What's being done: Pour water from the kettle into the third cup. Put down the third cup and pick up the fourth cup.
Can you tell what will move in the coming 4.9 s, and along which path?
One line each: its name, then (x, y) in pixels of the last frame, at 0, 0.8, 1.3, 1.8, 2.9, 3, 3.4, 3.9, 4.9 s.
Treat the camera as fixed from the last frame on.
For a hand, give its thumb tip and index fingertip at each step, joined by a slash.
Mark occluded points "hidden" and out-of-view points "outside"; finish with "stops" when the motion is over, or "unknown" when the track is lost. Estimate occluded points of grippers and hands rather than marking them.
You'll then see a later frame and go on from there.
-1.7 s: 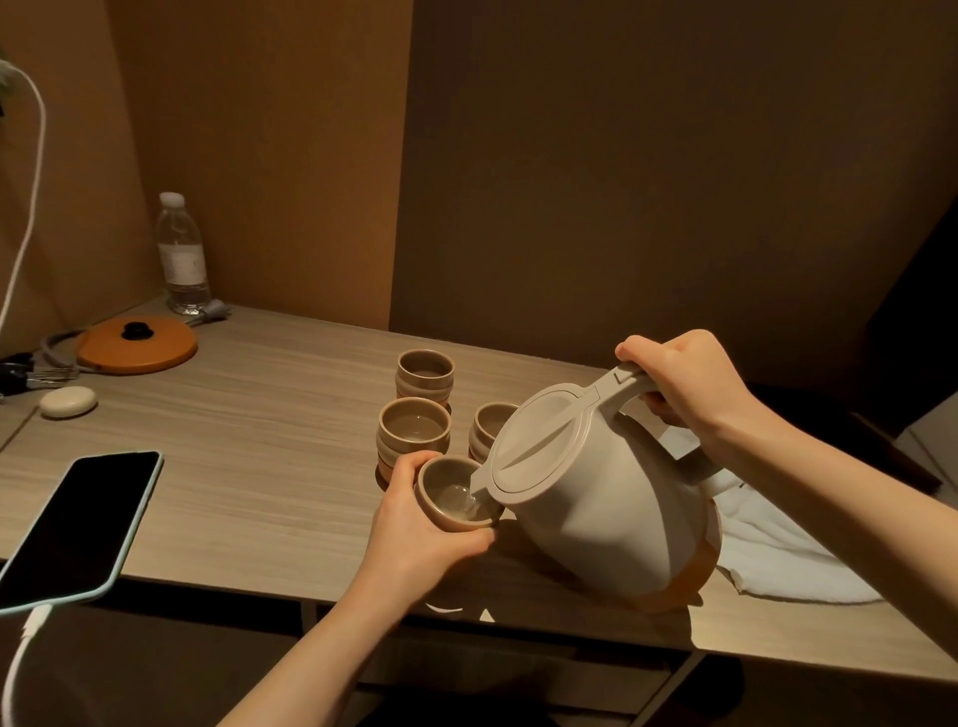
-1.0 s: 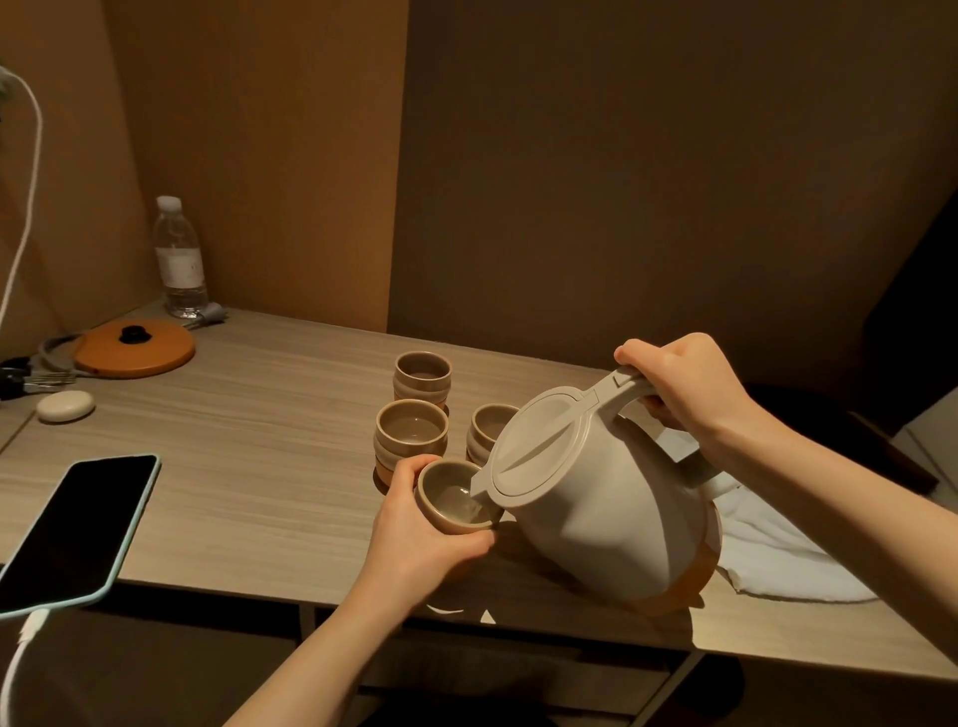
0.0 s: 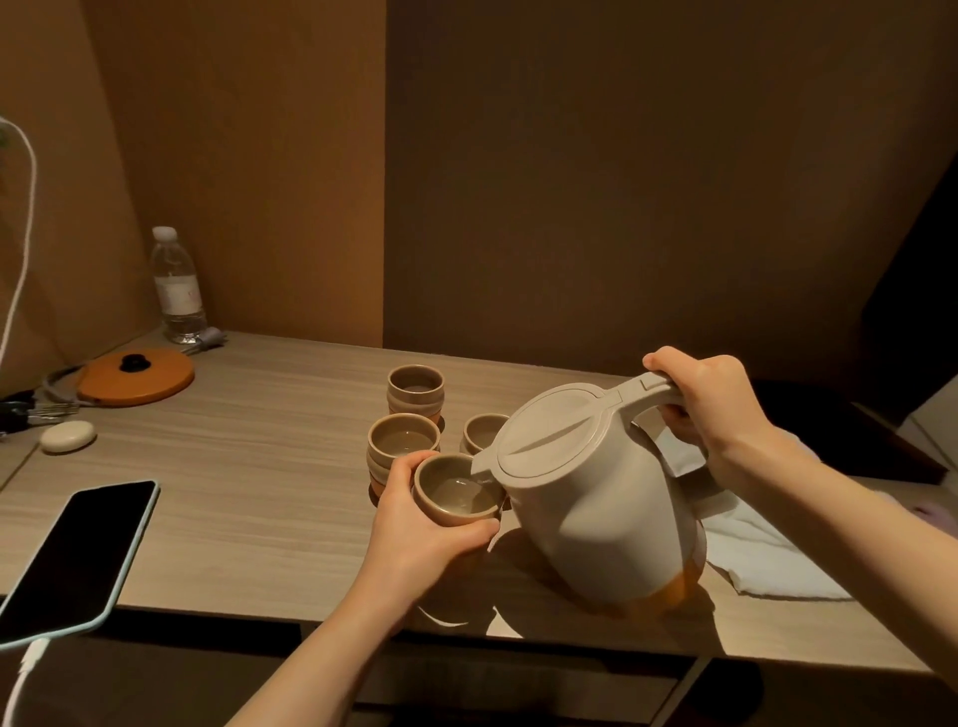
white kettle with orange base: (599, 502) (614, 495) (627, 484) (636, 483) (636, 481) (633, 481) (617, 478) (616, 479) (606, 519)
beige ceramic cup with orange base: (457, 498) (449, 462) (485, 390) (496, 367) (496, 400) stops
beige ceramic cup with orange base: (415, 393) (415, 393) (415, 393) (415, 393) (415, 393) (415, 393) (419, 398) (420, 384) (456, 432)
left hand: (499, 531)/(443, 449) (488, 478)/(436, 409) (524, 393)/(474, 342) (528, 361)/(481, 329) (490, 349)/(468, 348) (468, 345)/(453, 342) (440, 408)/(398, 365) (444, 387)/(403, 355) (491, 453)/(465, 377)
right hand: (646, 356)/(655, 397) (706, 390)/(708, 423) (722, 390)/(714, 421) (735, 401)/(729, 429) (732, 402)/(726, 433) (729, 404)/(723, 432) (714, 402)/(710, 431) (714, 404)/(710, 434) (710, 426)/(713, 468)

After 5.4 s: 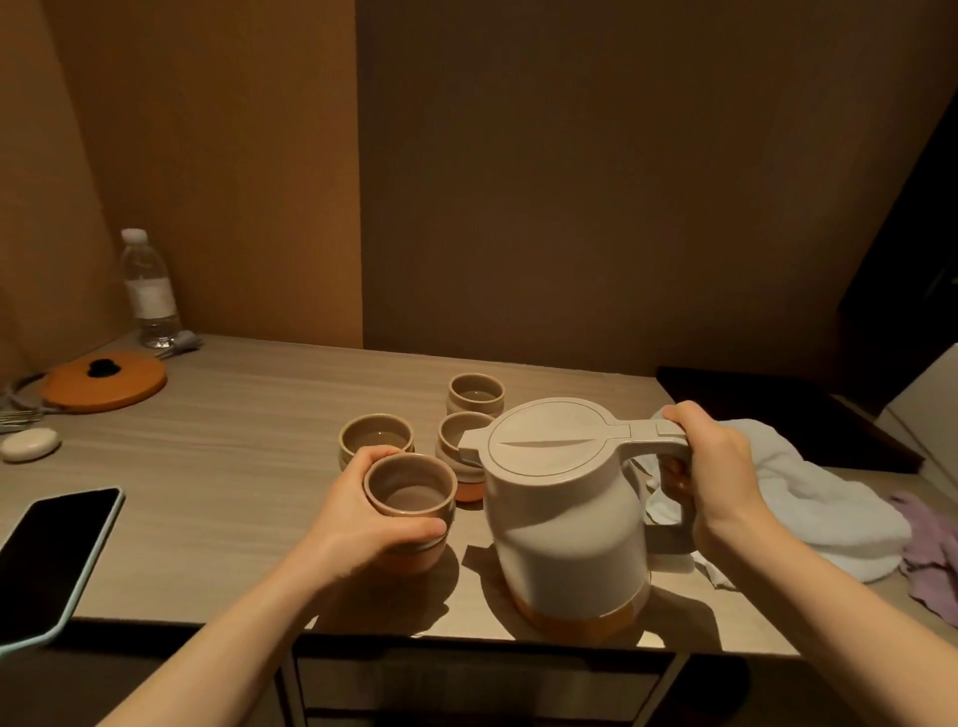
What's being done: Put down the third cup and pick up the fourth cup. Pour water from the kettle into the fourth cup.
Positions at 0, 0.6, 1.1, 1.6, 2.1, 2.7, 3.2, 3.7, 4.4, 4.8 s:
white kettle with orange base: (566, 520) (552, 507) (535, 500) (520, 500) (513, 502) (532, 501) (540, 504) (550, 506) stops
beige ceramic cup with orange base: (410, 510) (393, 468) (373, 462) (350, 486) (341, 507) (363, 510) (371, 514) (379, 521) stops
left hand: (450, 538)/(413, 455) (449, 511)/(404, 430) (425, 507)/(390, 419) (418, 524)/(368, 431) (416, 549)/(364, 470) (436, 552)/(383, 470) (438, 556)/(388, 472) (448, 564)/(398, 478) (453, 565)/(407, 479) (450, 570)/(407, 483)
right hand: (662, 410)/(651, 445) (626, 384)/(639, 426) (592, 366)/(609, 415) (560, 356)/(567, 403) (526, 357)/(541, 408) (537, 350)/(554, 398) (536, 350)/(554, 400) (539, 350)/(553, 403) (531, 344)/(553, 399) (529, 342)/(555, 399)

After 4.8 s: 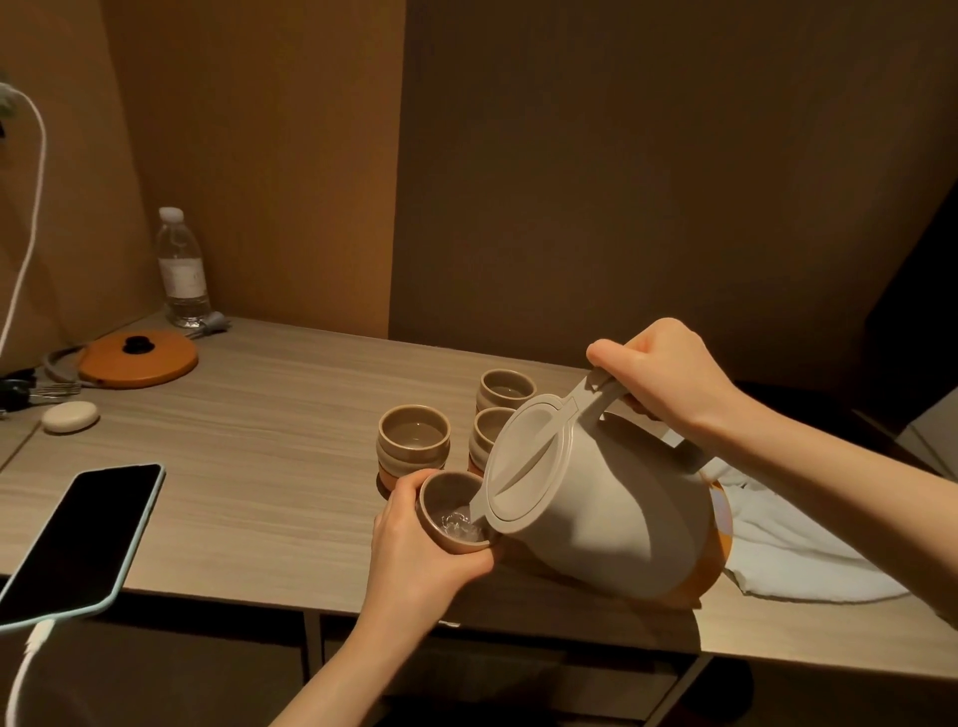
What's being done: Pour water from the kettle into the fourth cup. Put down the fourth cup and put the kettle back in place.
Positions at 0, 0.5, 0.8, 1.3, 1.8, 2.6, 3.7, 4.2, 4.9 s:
white kettle with orange base: (608, 501) (613, 503) (612, 504) (613, 503) (613, 502) (614, 502) (635, 508) (648, 507) (648, 456)
beige ceramic cup with orange base: (454, 514) (457, 516) (458, 518) (458, 519) (460, 519) (459, 519) (475, 518) (492, 494) (494, 403)
left hand: (496, 562)/(452, 475) (503, 564)/(453, 478) (504, 565)/(453, 478) (505, 566)/(454, 481) (505, 566)/(455, 481) (508, 563)/(452, 479) (521, 562)/(463, 476) (537, 533)/(479, 452) (523, 415)/(476, 357)
right hand: (587, 342)/(609, 400) (587, 341)/(609, 396) (584, 342)/(603, 394) (579, 345)/(598, 396) (578, 344)/(592, 393) (575, 342)/(597, 393) (618, 347)/(641, 406) (694, 355)/(709, 399) (765, 353)/(755, 381)

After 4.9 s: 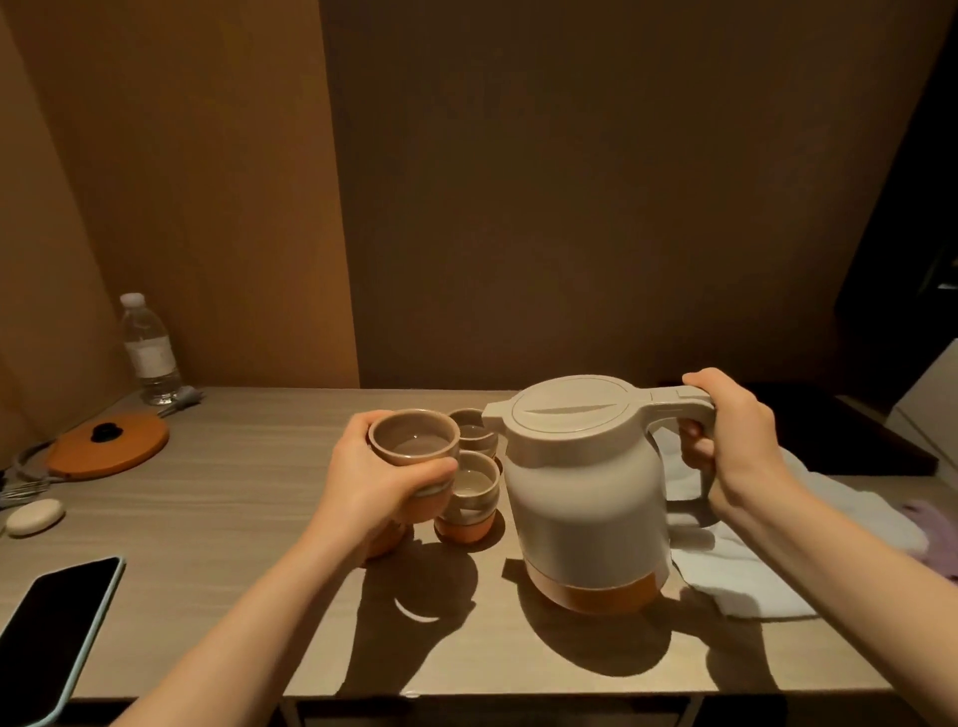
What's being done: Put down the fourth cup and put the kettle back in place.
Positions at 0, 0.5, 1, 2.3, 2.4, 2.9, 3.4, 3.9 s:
white kettle with orange base: (585, 495) (584, 475) (574, 471) (596, 472) (601, 474) (581, 455) (567, 458) (570, 456)
beige ceramic cup with orange base: (416, 463) (390, 414) (391, 430) stops
left hand: (456, 468)/(406, 413) (419, 417)/(372, 381) (410, 437)/(375, 406) (560, 412)/(522, 372) (574, 413)/(537, 379) (585, 411)/(537, 370) (570, 424)/(532, 376) (572, 426)/(532, 380)
right hand: (685, 375)/(678, 406) (659, 372)/(654, 400) (642, 372)/(641, 401) (687, 385)/(681, 415) (690, 388)/(683, 415) (665, 393)/(660, 408) (653, 404)/(643, 425) (612, 424)/(652, 389)

